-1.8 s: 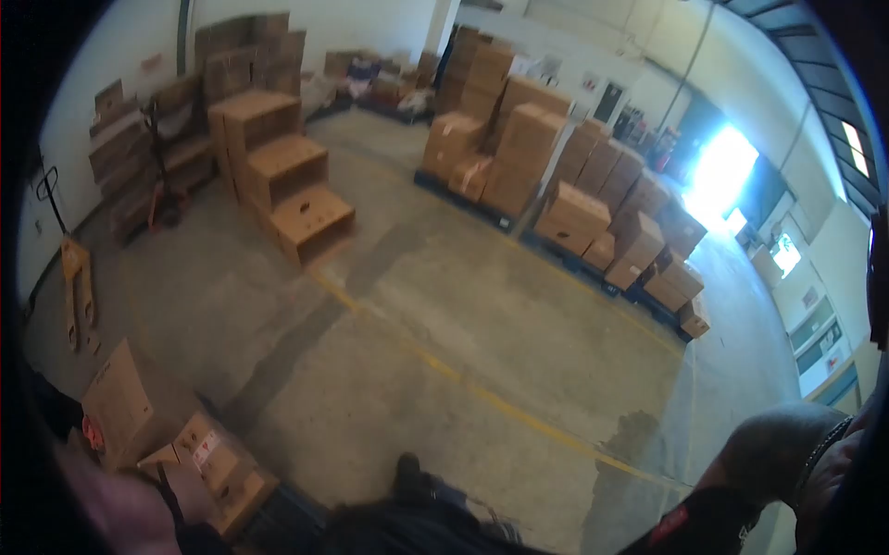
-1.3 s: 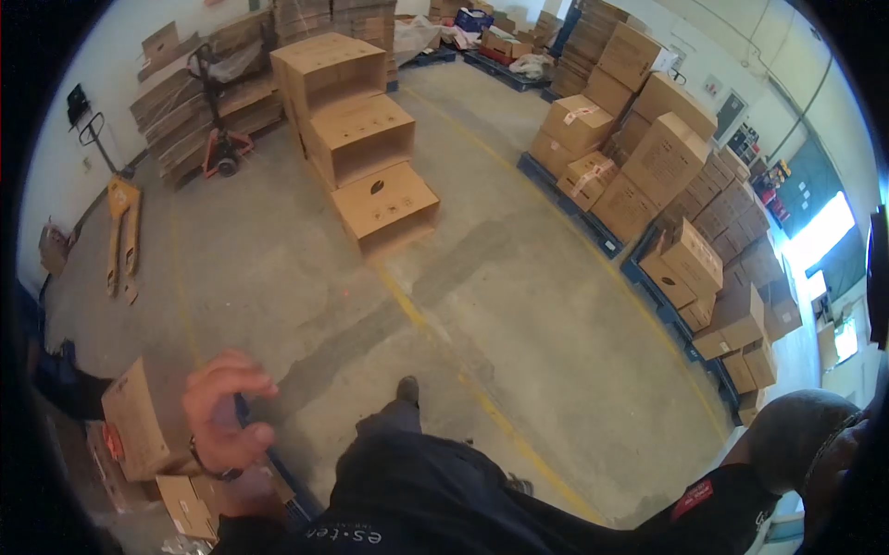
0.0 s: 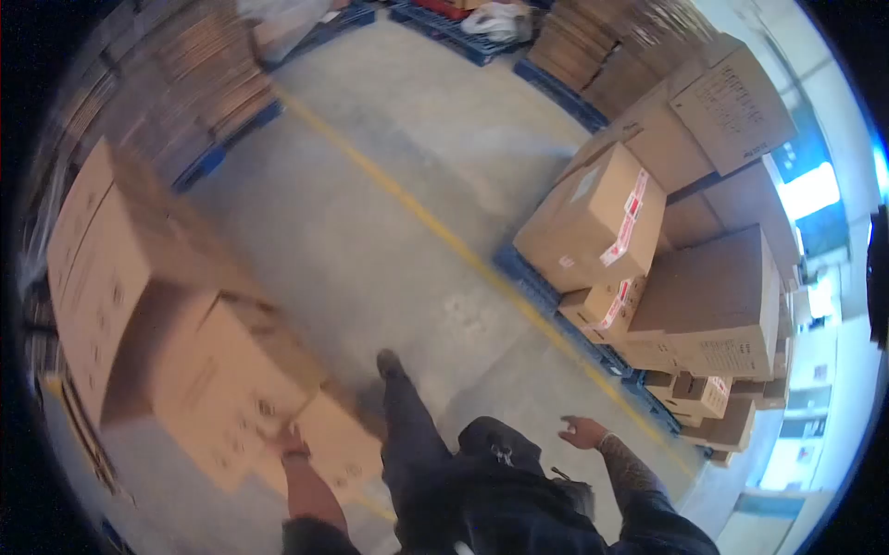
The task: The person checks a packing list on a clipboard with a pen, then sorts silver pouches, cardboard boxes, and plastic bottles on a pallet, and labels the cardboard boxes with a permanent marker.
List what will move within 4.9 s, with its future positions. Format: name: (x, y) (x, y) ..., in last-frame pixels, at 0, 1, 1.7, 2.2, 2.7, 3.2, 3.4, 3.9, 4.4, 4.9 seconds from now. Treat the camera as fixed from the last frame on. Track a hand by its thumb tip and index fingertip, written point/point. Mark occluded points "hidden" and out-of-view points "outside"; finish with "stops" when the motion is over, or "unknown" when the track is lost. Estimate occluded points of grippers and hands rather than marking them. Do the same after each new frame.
brown cardboard box with leaf logo: (233, 388) outside outside outside outside outside outside outside outside outside
left hand: (255, 429)/(272, 414) outside outside (653, 519)/(647, 523) outside outside outside outside outside unknown
right hand: (559, 435)/(562, 418) (445, 344)/(405, 343) outside outside outside outside outside outside outside unknown

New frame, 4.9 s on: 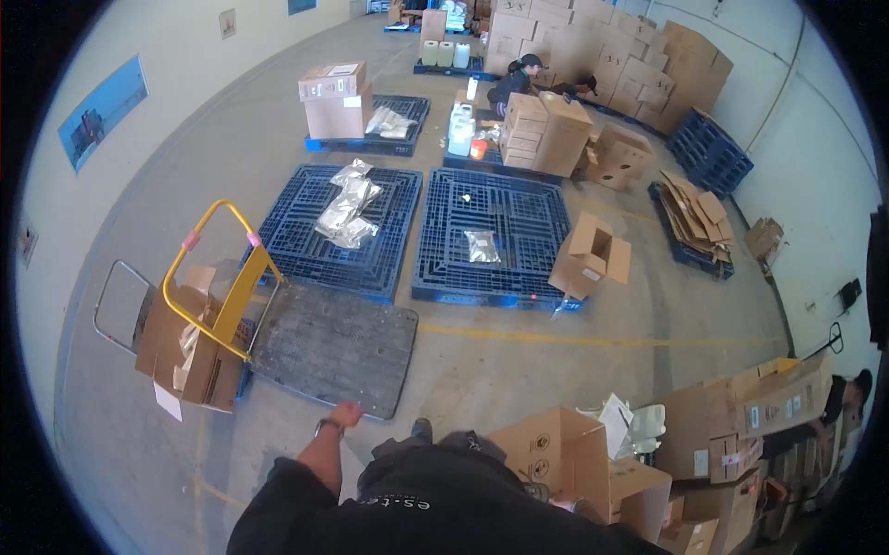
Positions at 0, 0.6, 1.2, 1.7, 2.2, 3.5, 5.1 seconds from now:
brown cardboard box with leaf logo: (553, 458) (537, 289) (516, 201) (474, 158) (452, 106) (414, 80) (304, 20)
left hand: (365, 413)/(358, 409) (371, 283)/(364, 288) (368, 201)/(363, 209) (354, 131)/(351, 139) (346, 115)/(342, 121) (333, 83)/(328, 86) (321, 1)/(319, 3)
right hand: (553, 489)/(554, 490) (538, 315)/(539, 321) (519, 212)/(530, 220) (483, 168)/(487, 175) (448, 109)/(457, 116) (425, 75)/(428, 76) (312, 34)/(317, 34)

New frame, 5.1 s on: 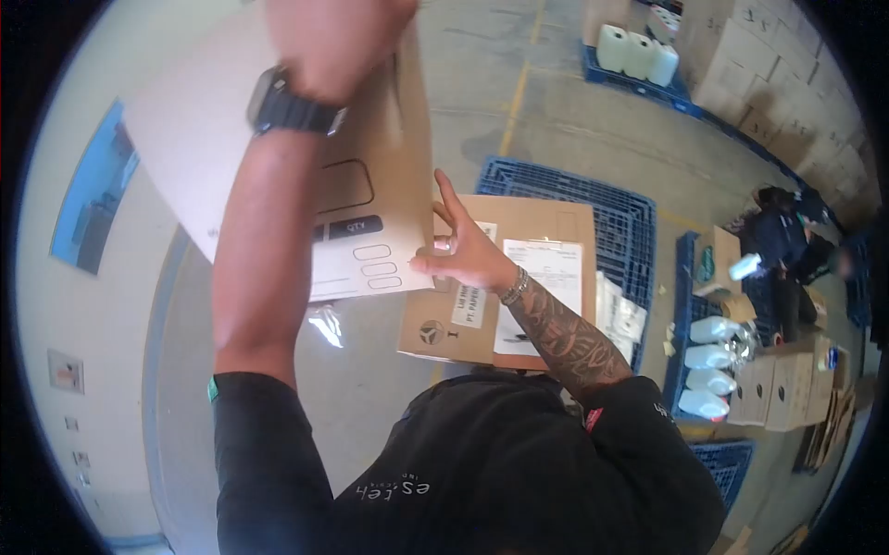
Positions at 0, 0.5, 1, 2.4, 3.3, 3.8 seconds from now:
brown cardboard box with leaf logo: (306, 166) (317, 142) (369, 156) (423, 92) (411, 81) (430, 112)
left hand: outside outside outside (427, 121)/(388, 71) (408, 125)/(378, 68) (430, 124)/(392, 71)
right hand: (416, 263)/(436, 182) (499, 142)/(501, 92) (504, 79)/(501, 76) (464, 109)/(473, 65) (416, 149)/(411, 84) (427, 144)/(429, 53)

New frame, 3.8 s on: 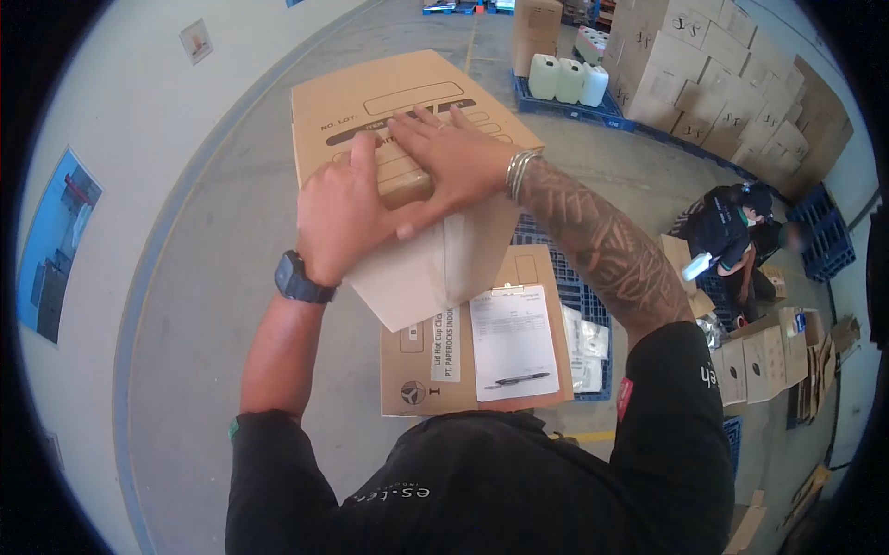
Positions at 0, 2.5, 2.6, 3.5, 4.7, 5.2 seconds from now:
brown cardboard box with leaf logo: (414, 187) hidden (399, 307) (385, 235) (337, 261) (376, 324)

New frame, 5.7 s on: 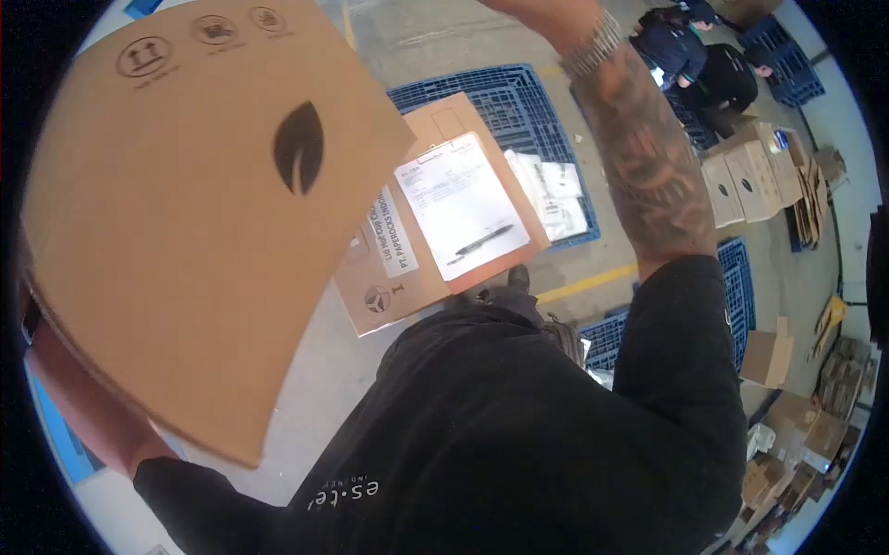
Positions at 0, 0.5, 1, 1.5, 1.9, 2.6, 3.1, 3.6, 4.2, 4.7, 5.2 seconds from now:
brown cardboard box with leaf logo: (249, 207) (274, 182) (282, 167) (289, 167) (299, 171) (266, 174) (245, 186) (248, 190) (247, 194) (221, 171) (257, 171)
white permanent marker: hidden hidden hidden hidden hidden hidden (610, 236) (765, 371) (757, 387) (461, 220) hidden
black marker cap: hidden hidden hidden hidden hidden hidden (545, 268) (773, 385) (691, 387) (260, 300) hidden

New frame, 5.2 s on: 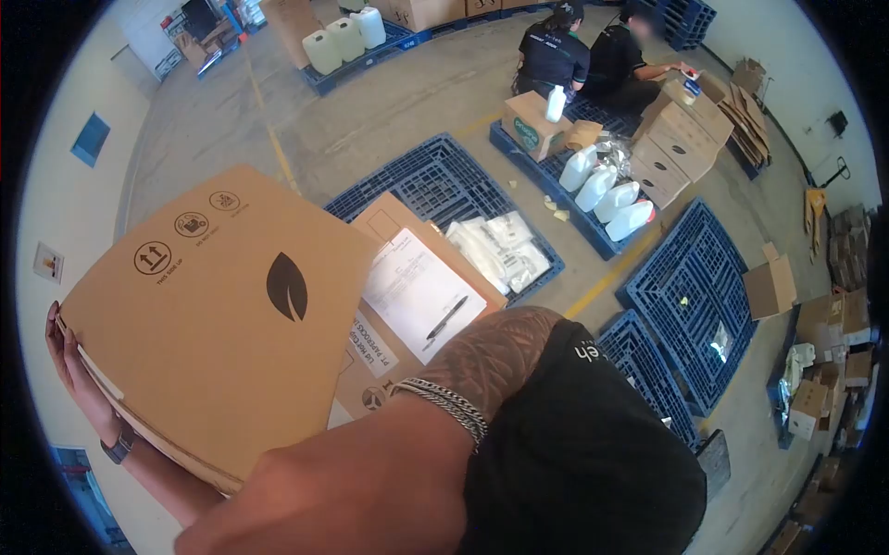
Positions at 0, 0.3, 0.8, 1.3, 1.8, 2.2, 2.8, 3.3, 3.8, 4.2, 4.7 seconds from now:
brown cardboard box with leaf logo: (222, 319) (217, 315) (195, 299) (187, 353) (174, 372) (236, 399) (249, 392) (202, 406) (170, 354) (182, 359) (169, 387)
white permanent marker: hidden hidden hidden (99, 455) (77, 256) (48, 311) (97, 385) (124, 343) (161, 390) (222, 379) (244, 401)
black marker cap: hidden hidden hidden hidden hidden hidden hidden (81, 326) (63, 367) (65, 359) (56, 380)
left hand: (63, 334)/(55, 305) (63, 342)/(53, 313) (71, 350)/(67, 318) (69, 350)/(60, 323) unknown

